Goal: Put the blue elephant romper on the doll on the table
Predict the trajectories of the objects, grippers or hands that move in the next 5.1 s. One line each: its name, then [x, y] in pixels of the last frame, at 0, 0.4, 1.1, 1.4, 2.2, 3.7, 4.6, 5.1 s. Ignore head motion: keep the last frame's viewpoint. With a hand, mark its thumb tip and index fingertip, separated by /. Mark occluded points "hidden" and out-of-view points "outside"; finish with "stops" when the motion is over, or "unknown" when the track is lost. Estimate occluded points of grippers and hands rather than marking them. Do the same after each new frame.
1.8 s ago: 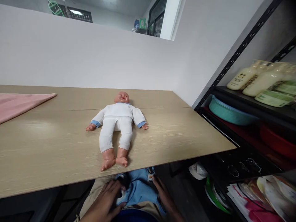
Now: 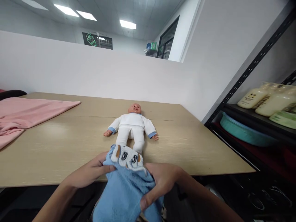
blue elephant romper: [127, 188] [127, 178] [127, 175] [127, 176] [127, 170] [131, 155] [132, 160] [135, 155]
left hand: [118, 166]/[125, 164] [111, 180]/[129, 172] [116, 164]/[116, 162] [115, 171]/[117, 165] [117, 156]/[119, 148] [115, 134]/[112, 134] [132, 156]/[134, 151] [133, 161]/[137, 152]
right hand: [143, 221]/[123, 191] [131, 162]/[123, 159] [126, 165]/[125, 158] [126, 170]/[123, 159] [128, 158]/[124, 147] [141, 142]/[138, 138] [136, 159]/[131, 152] [140, 146]/[136, 148]

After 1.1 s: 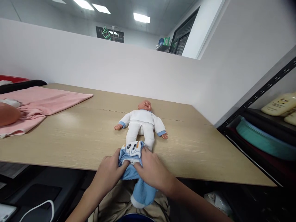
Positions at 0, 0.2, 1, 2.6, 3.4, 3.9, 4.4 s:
blue elephant romper: [136, 170] [136, 171] [138, 165] [142, 151] [144, 156] [147, 153] [144, 154]
left hand: [127, 159]/[126, 156] [125, 165]/[126, 159] [129, 151]/[130, 143] [128, 129]/[124, 129] [144, 153]/[145, 148] [146, 158]/[148, 150] [145, 151]/[143, 147]
right hand: [137, 161]/[135, 154] [136, 165]/[133, 154] [138, 154]/[135, 143] [153, 139]/[149, 135] [149, 156]/[142, 149] [153, 144]/[147, 145] [152, 148]/[148, 148]

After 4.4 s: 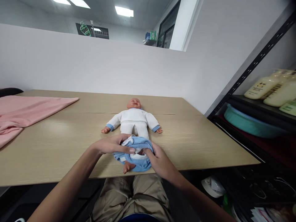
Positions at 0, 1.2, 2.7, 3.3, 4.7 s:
blue elephant romper: [135, 154] [136, 153] [142, 162] [139, 160] [137, 139]
left hand: [135, 152]/[134, 147] [140, 148]/[142, 143] [136, 156]/[136, 152] [135, 155]/[135, 151] [138, 144]/[135, 131]
right hand: [143, 147]/[139, 147] [142, 147]/[140, 142] [147, 160]/[145, 155] [144, 164]/[148, 151] [146, 145]/[145, 139]

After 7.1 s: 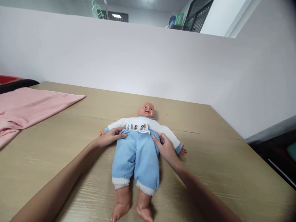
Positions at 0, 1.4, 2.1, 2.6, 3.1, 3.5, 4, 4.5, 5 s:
baby doll in white top: [139, 133] [139, 133] [144, 137] [143, 138] [142, 137] [141, 135] [138, 138] stops
blue elephant romper: [136, 153] [140, 157] [144, 157] [144, 158] [142, 157] [142, 156] [140, 156] [141, 153] [144, 152]

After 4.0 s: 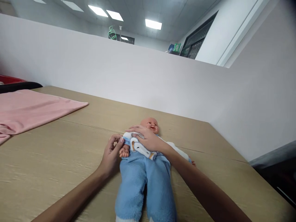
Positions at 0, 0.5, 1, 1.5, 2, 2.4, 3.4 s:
baby doll in white top: [147, 155] [151, 156] [151, 156] [151, 156] [151, 156] [156, 158] [154, 159]
blue elephant romper: [146, 177] [146, 173] [148, 172] [152, 174] [152, 172] [154, 174] [152, 177]
left hand: [123, 138]/[124, 141] [129, 135]/[128, 136] [137, 133]/[139, 134] [138, 132]/[136, 136] unknown
right hand: [133, 135]/[126, 135] [143, 134]/[142, 135] [147, 134]/[147, 136] [151, 137]/[150, 137] [148, 139]/[150, 139] [157, 141]/[160, 142] [187, 165]/[187, 158]

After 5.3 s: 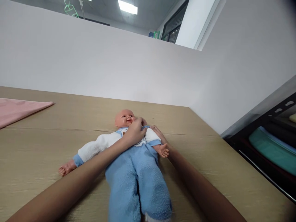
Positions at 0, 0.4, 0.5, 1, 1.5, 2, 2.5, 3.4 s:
baby doll in white top: [133, 151] [133, 152] [133, 152] [133, 152] [132, 153] [132, 151] [134, 149] [127, 154]
blue elephant romper: [136, 171] [136, 173] [136, 173] [136, 174] [136, 175] [138, 173] [141, 176] [123, 176]
left hand: [145, 127]/[146, 124] [143, 130]/[148, 126] [141, 131]/[148, 126] [142, 132]/[148, 131] [159, 148]/[155, 146] [155, 139]/[154, 137] [169, 177]/[168, 173] [152, 151]/[151, 143]

